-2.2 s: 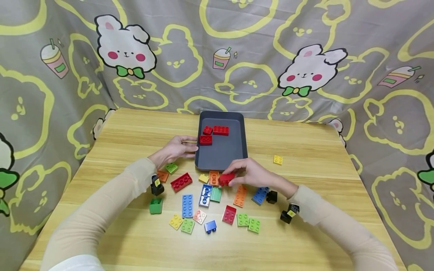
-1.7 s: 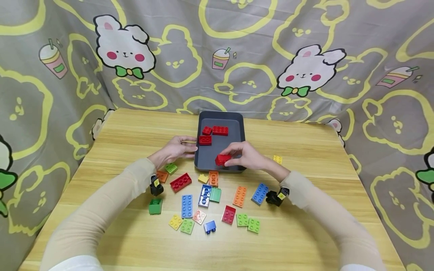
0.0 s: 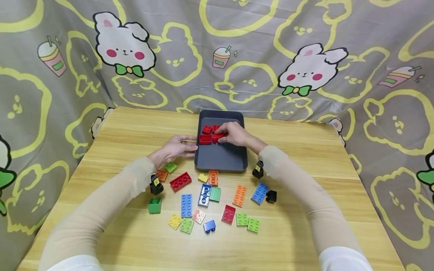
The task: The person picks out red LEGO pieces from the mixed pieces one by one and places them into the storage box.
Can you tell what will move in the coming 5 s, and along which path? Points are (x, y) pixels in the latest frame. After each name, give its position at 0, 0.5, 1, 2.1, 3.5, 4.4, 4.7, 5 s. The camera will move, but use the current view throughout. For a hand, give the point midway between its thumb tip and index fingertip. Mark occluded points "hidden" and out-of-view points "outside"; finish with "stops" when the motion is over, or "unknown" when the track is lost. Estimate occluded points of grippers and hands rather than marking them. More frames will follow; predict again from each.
flat red 2x3 LEGO plate: (229, 214) (229, 214) (229, 214) (229, 214) (229, 214) (227, 210) (230, 203) (228, 195)
right hand: (216, 138) (217, 137) (222, 139) (225, 191) (224, 222) (223, 219) (225, 213) (225, 203)

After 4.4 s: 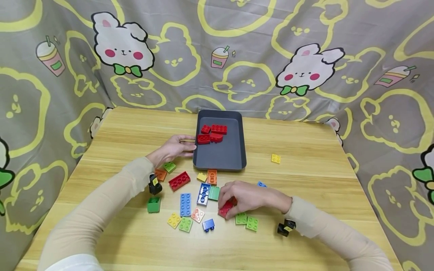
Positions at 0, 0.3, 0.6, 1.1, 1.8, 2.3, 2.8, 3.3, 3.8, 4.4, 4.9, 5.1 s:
flat red 2x3 LEGO plate: (226, 209) (229, 202) (227, 194) (226, 177) (225, 154) (225, 143) (229, 140) stops
right hand: (222, 218) (224, 212) (224, 202) (224, 183) (224, 156) (223, 144) (226, 142) (227, 142) (227, 141) (228, 138) (226, 138) (224, 141)

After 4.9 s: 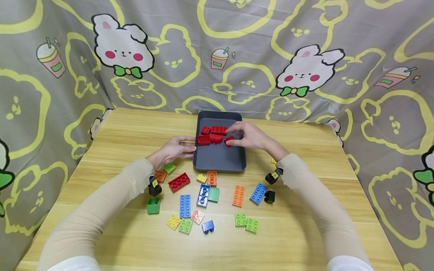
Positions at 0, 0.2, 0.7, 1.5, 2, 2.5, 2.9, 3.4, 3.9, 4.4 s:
long red 2x4 LEGO piece: (179, 181) (179, 181) (179, 181) (179, 181) (179, 181) (179, 183) (179, 184) (183, 182) (191, 180) (200, 174)
right hand: (226, 139) (223, 142) (210, 159) (188, 180) (178, 185) (177, 186) (179, 188) (182, 187) (191, 183) (200, 179)

